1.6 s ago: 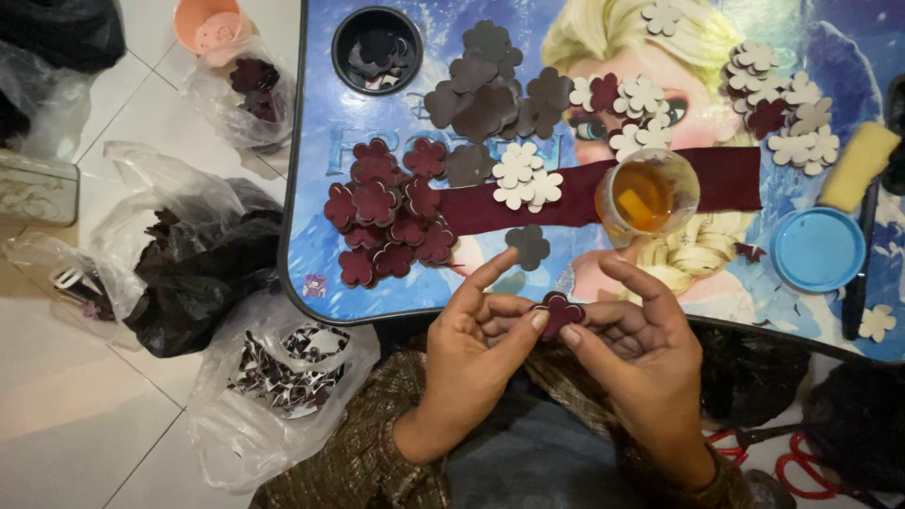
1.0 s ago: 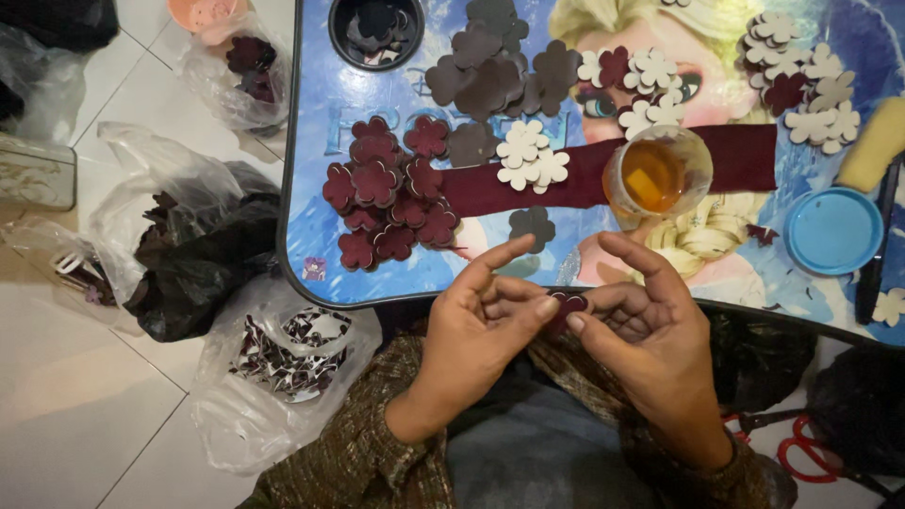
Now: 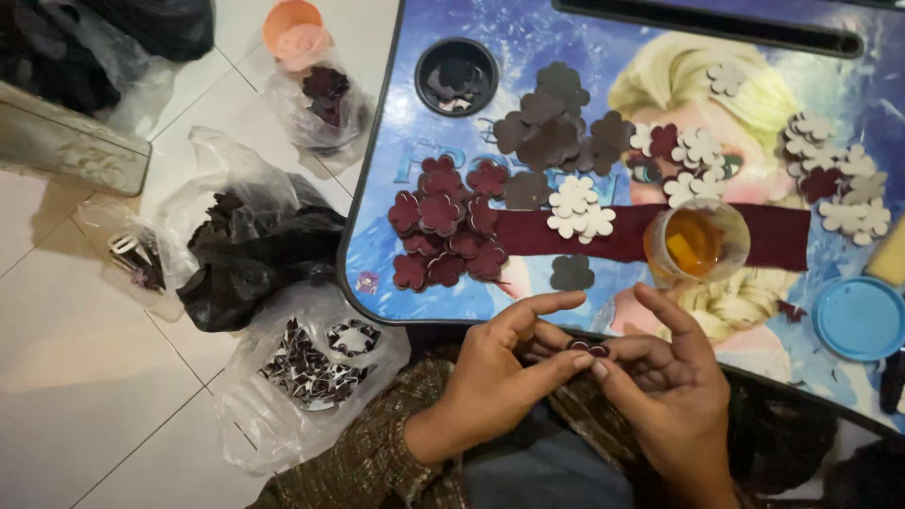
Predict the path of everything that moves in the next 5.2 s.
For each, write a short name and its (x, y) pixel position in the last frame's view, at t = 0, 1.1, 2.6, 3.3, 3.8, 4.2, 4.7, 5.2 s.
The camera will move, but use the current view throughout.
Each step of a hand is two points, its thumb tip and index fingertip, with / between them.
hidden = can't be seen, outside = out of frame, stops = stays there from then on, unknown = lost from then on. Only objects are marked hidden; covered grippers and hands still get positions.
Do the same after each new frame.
maroon and gray layered flower cutout: (587, 351) (433, 167) stops
white and maroon flower cutout: (570, 201) (588, 196) (618, 327) (607, 332) (613, 372) (612, 378) (659, 355) (660, 355)
dark gray flower cutout: (571, 273) (571, 273) (571, 273) (571, 273) (571, 273) (571, 273) (574, 303) (579, 317)
left hand: (581, 362)/(578, 298) (607, 198)/(605, 156) (622, 326)/(623, 268) (608, 325)/(607, 262) (610, 351)/(614, 317) (595, 358)/(588, 347) (579, 356)/(610, 326) (573, 355)/(602, 332)
right hand: (601, 365)/(641, 290) (694, 270)/(736, 229) (679, 362)/(666, 330) (663, 357)/(651, 325) (646, 375)/(715, 329) (645, 394)/(726, 350) (703, 373)/(779, 322) (702, 368)/(777, 315)

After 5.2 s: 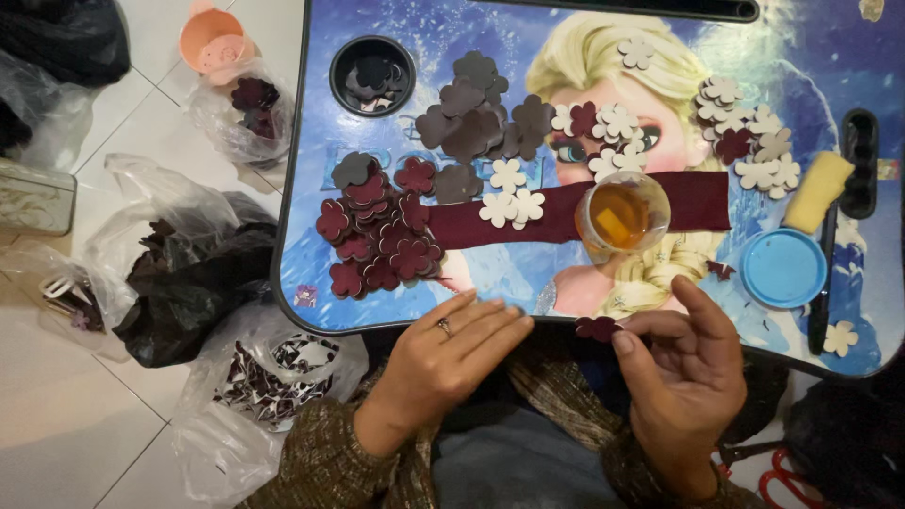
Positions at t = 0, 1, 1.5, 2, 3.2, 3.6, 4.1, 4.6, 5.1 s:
white and maroon flower cutout: (598, 329) (550, 336) (534, 329) (529, 324) (535, 345) (539, 344) (539, 344) (531, 347) (530, 343)
dark gray flower cutout: (517, 303) (529, 327) (534, 317) (532, 313) hidden hidden hidden hidden hidden
left hand: (500, 343)/(523, 316) (487, 314)/(528, 298) (485, 317)/(526, 297) (527, 342)/(522, 292) (511, 341)/(526, 319) (529, 366)/(528, 317) (522, 357)/(526, 320) stops
right hand: (624, 338)/(684, 278) (574, 341)/(613, 272) (560, 335)/(610, 268) (554, 330)/(602, 266) (554, 349)/(581, 277) (560, 346)/(586, 278) (558, 346)/(586, 276) (553, 353)/(581, 282) (548, 353)/(575, 282)

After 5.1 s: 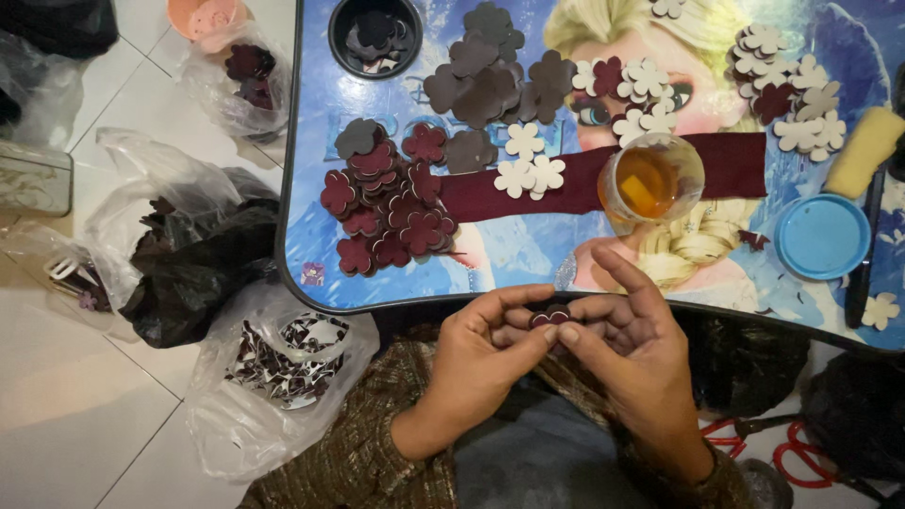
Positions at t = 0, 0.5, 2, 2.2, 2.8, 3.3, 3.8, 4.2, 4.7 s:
white and maroon flower cutout: (552, 321) (548, 319) (556, 327) (555, 328) (473, 270) (434, 243) (395, 214) stops
white and maroon flower cutout: (525, 140) (525, 140) (525, 140) (525, 140) (525, 140) (525, 140) (524, 139) (523, 138) (558, 174)
left hand: (548, 332)/(548, 293) (543, 323)/(541, 285) (538, 317)/(548, 284) (528, 316)/(543, 290) (457, 288)/(440, 226) (469, 137)/(464, 103) (548, 132)/(541, 107) (543, 131)/(534, 109) (569, 166)/(567, 128)
right hand: (574, 332)/(602, 256) (571, 329)/(604, 255) (573, 324)/(607, 246) (573, 324)/(610, 247) (579, 320)/(630, 239) (659, 244)/(702, 201) (643, 206)/(687, 152) (646, 201)/(689, 151) (640, 251)/(690, 203)

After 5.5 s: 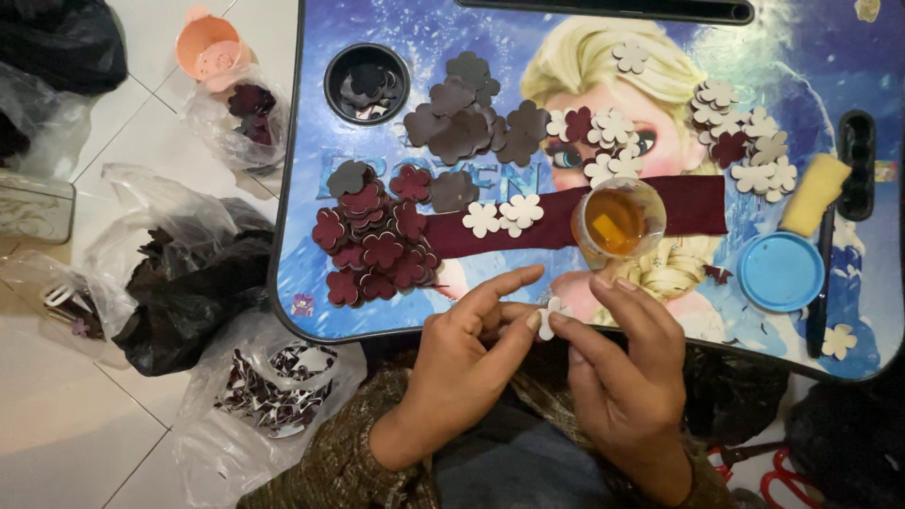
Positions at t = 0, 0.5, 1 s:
white and maroon flower cutout: (549, 317) (548, 325) (551, 368)
left hand: (532, 321)/(536, 271) (522, 323)/(524, 269) (527, 354)/(539, 291)
right hand: (580, 346)/(561, 318) (582, 355)/(562, 334) (566, 369)/(603, 306)

